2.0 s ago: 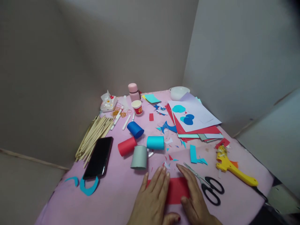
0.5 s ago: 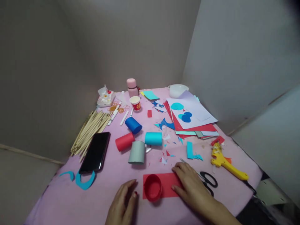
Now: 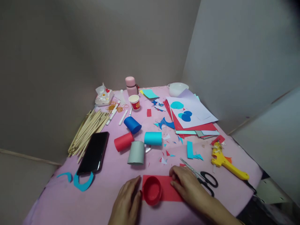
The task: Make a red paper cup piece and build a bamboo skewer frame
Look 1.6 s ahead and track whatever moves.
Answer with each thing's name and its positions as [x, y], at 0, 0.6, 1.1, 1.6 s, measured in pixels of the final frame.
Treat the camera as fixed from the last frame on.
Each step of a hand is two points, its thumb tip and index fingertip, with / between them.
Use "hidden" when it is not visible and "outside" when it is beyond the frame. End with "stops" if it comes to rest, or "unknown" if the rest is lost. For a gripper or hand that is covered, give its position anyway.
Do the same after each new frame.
flat red paper strip: [165, 188] [166, 192] [170, 192] [167, 197]
left hand: [138, 191]/[141, 178] [141, 195]/[143, 178] [141, 181]/[141, 174] [147, 182]/[151, 191]

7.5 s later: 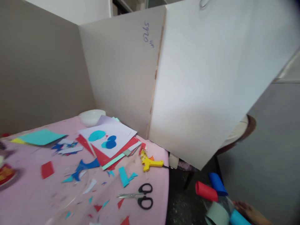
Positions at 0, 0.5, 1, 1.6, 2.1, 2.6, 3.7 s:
four-color paper cup pinwheel: [219, 202] [178, 194] [119, 182] outside stops

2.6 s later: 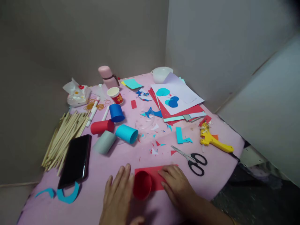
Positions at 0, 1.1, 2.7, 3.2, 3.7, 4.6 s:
left hand: [139, 209]/[132, 176] [120, 187]/[118, 166] [144, 194]/[140, 173] [142, 196]/[136, 172] [140, 199]/[135, 176] [140, 215]/[126, 176]
right hand: [165, 181]/[157, 174] [166, 181]/[160, 167] unknown

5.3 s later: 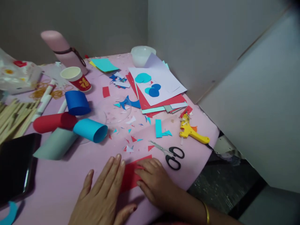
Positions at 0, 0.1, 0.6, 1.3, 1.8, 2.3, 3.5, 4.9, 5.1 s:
red paper tube: [108, 201] [108, 201] [108, 201] [126, 197] [117, 216] [132, 200] [109, 217] [109, 187] [109, 187]
flat red paper strip: [131, 174] [131, 174] [131, 174] [126, 176] [125, 185] [118, 178] [108, 186] [131, 174] [130, 174]
left hand: [132, 205]/[123, 166] [132, 204]/[123, 166] outside/[59, 196] [106, 208]/[106, 187] [91, 201]/[96, 174] [92, 186]/[97, 171] [86, 216]/[99, 186] [114, 193]/[96, 167] [110, 195]/[94, 171]
right hand: [136, 184]/[131, 176] [137, 184]/[131, 177] [140, 186]/[133, 178] [138, 181]/[131, 173] [133, 182]/[133, 181] [135, 176]/[131, 173] [120, 211]/[118, 187] [138, 180]/[124, 168] [138, 185]/[126, 168]

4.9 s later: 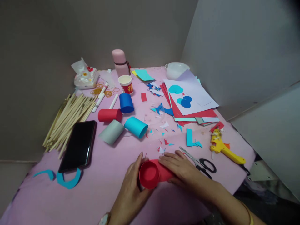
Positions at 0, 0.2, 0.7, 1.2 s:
red paper tube: [149, 174] [149, 175] [154, 181] [151, 179]
left hand: [151, 181]/[141, 155] [148, 182]/[140, 157] [147, 186]/[142, 163] [147, 186]/[142, 163]
right hand: [170, 178]/[158, 163] [170, 182]/[159, 164] [171, 179]/[161, 168] [165, 182]/[158, 167]

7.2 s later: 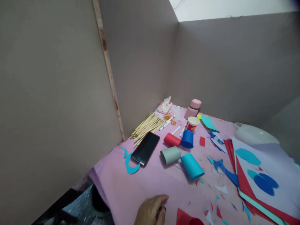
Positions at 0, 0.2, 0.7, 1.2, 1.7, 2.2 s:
red paper tube: [195, 222] [195, 222] [195, 222] [195, 222] [195, 222] outside

